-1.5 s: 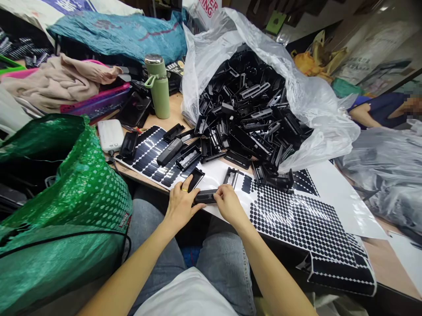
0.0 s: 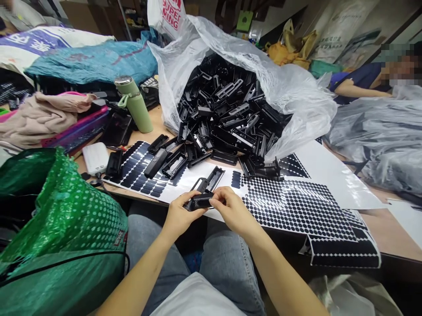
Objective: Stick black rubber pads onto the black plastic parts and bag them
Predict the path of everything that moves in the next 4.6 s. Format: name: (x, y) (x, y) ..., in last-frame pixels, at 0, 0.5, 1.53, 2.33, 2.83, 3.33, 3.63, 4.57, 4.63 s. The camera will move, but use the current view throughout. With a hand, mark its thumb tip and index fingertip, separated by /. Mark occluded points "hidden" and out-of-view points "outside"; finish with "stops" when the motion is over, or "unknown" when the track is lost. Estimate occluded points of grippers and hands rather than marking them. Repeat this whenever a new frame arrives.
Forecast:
black plastic part: (214, 179) (214, 179) (214, 179) (214, 193) (214, 200) (212, 194) stops
left hand: (206, 208)/(202, 195) (207, 211)/(203, 197) (64, 222)/outside (207, 187)/(210, 188) (211, 190)/(215, 192) (205, 188)/(208, 190) (204, 189)/(207, 190) stops
right hand: (213, 199)/(214, 204) (215, 201)/(215, 207) (221, 203)/(226, 199) (238, 185)/(237, 188) (225, 195)/(223, 199) (238, 185)/(240, 185) (240, 185)/(239, 186) (238, 192)/(233, 192) (241, 192)/(238, 191)

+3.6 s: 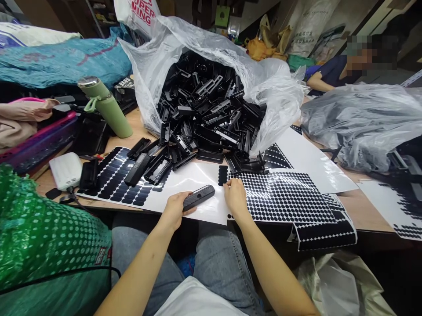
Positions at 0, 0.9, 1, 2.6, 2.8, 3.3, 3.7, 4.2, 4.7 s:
black plastic part: (198, 197) (197, 194) (196, 195) (202, 205) (202, 205) (195, 208) hidden hidden hidden
left hand: (190, 192)/(193, 193) (188, 191)/(192, 190) (188, 191)/(191, 190) (194, 196)/(199, 199) (194, 196)/(199, 198) (184, 200)/(189, 200) unknown
right hand: (227, 184)/(225, 186) (225, 192)/(220, 192) (227, 191)/(224, 190) (222, 200)/(227, 200) (222, 201)/(225, 201) (218, 200)/(228, 193) (221, 198)/(227, 193) (222, 172)/(227, 172) (223, 159)/(219, 165)

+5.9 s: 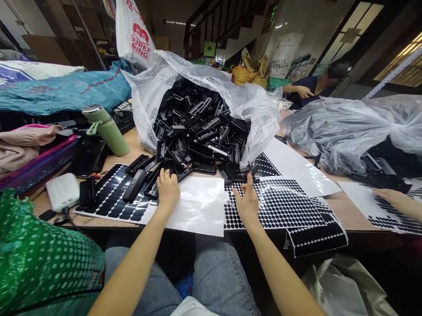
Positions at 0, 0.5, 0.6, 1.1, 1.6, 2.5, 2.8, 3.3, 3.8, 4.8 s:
black plastic part: (169, 168) (201, 186) (200, 185) (204, 200) (205, 203) (204, 205) (202, 204) (204, 209) stops
strip of black rubber pads: hidden hidden hidden (220, 198) (220, 201) (219, 207) (222, 209) (221, 221) (222, 223) (224, 224)
left hand: (177, 181)/(178, 178) (196, 190)/(195, 190) (192, 186)/(192, 189) (198, 193)/(201, 192) (199, 196)/(203, 194) (194, 199)/(198, 197) (191, 199)/(194, 197) (194, 203)/(198, 201) (194, 205)/(198, 202) (197, 206)/(199, 204)
right hand: (235, 188)/(248, 174) (230, 188)/(234, 169) (229, 189)/(234, 169) (217, 194)/(228, 169) (217, 197)/(226, 173) (227, 202)/(230, 208) (228, 209)/(230, 214) (222, 203)/(226, 210) (222, 206)/(226, 210) (224, 206)/(226, 210)

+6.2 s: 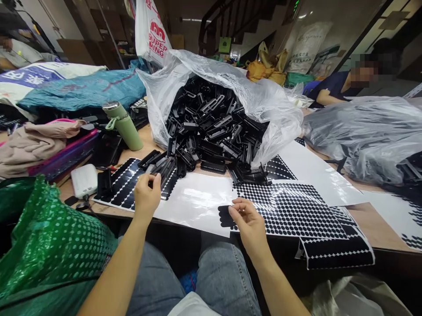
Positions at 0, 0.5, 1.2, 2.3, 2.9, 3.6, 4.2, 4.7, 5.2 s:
black plastic part: (156, 171) (203, 216) (206, 222) (207, 222) (208, 225) (205, 225) (208, 226) (188, 192) hidden
black plastic part: (166, 170) (200, 208) (201, 211) (203, 212) (202, 213) (200, 214) (205, 214) (184, 188) hidden
strip of black rubber pads: (226, 216) (217, 214) (218, 217) (218, 218) (218, 221) hidden hidden (207, 218) (213, 219)
left hand: (162, 176)/(162, 180) (198, 198)/(196, 207) (200, 201)/(197, 211) (201, 202)/(197, 212) (199, 202)/(194, 213) (203, 201)/(201, 211) (204, 201)/(201, 211) (174, 190)/(171, 198) unknown
right hand: (231, 208)/(231, 212) (222, 200)/(221, 207) (224, 205)/(223, 211) (225, 207)/(224, 213) (240, 193)/(241, 195) (214, 207)/(213, 213) (220, 201)/(224, 202) (217, 216)/(217, 218) (221, 216)/(222, 219)

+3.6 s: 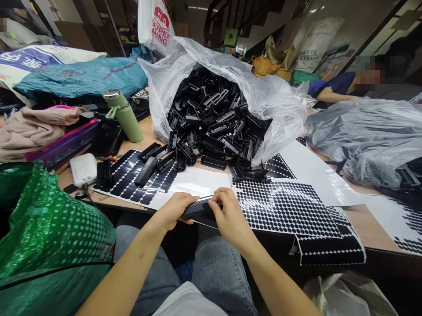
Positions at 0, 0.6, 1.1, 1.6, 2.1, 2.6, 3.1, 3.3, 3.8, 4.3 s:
black plastic part: (203, 218) (207, 219) (188, 185) hidden hidden hidden hidden hidden hidden hidden
black plastic part: (200, 207) (204, 207) (184, 180) hidden hidden hidden hidden hidden hidden hidden
black plastic part: (146, 171) (146, 171) (146, 171) (146, 171) (152, 167) (196, 205) (199, 207) (201, 208) (201, 207) (204, 206)
strip of black rubber pads: hidden hidden (206, 211) (212, 212) (219, 206) (209, 211) (212, 213) (212, 214) (213, 213) (217, 211)
left hand: (203, 195)/(199, 204) (204, 195)/(200, 204) (174, 183)/(171, 191) unknown
right hand: (213, 201)/(212, 207) (219, 195)/(224, 196) (216, 209)/(216, 211) (220, 210)/(221, 212) (225, 201)/(226, 206) (213, 200)/(215, 207) (216, 202)/(217, 209) (217, 202)/(217, 210) (225, 199)/(227, 198) (234, 192)/(235, 197)

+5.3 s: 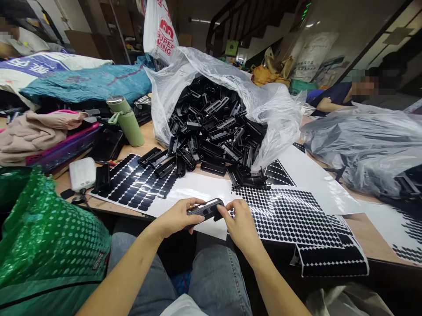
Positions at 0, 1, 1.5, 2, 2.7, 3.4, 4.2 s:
black plastic part: (205, 210) (153, 180) (190, 217) (193, 221) (194, 223) (196, 221) (197, 225)
strip of black rubber pads: (218, 215) (212, 216) (210, 211) (210, 215) (210, 217) (213, 215) hidden
left hand: (206, 217)/(208, 204) (152, 179)/(160, 183) (188, 209)/(192, 221) (190, 214)/(193, 227) (192, 216)/(194, 230) (191, 212)/(195, 228) (200, 213)/(201, 227)
right hand: (222, 205)/(226, 210) (219, 211)/(221, 218) (217, 203)/(217, 207) (218, 209)/(218, 213) (218, 210)/(218, 215) (239, 203)/(241, 207) (212, 214)/(211, 221)

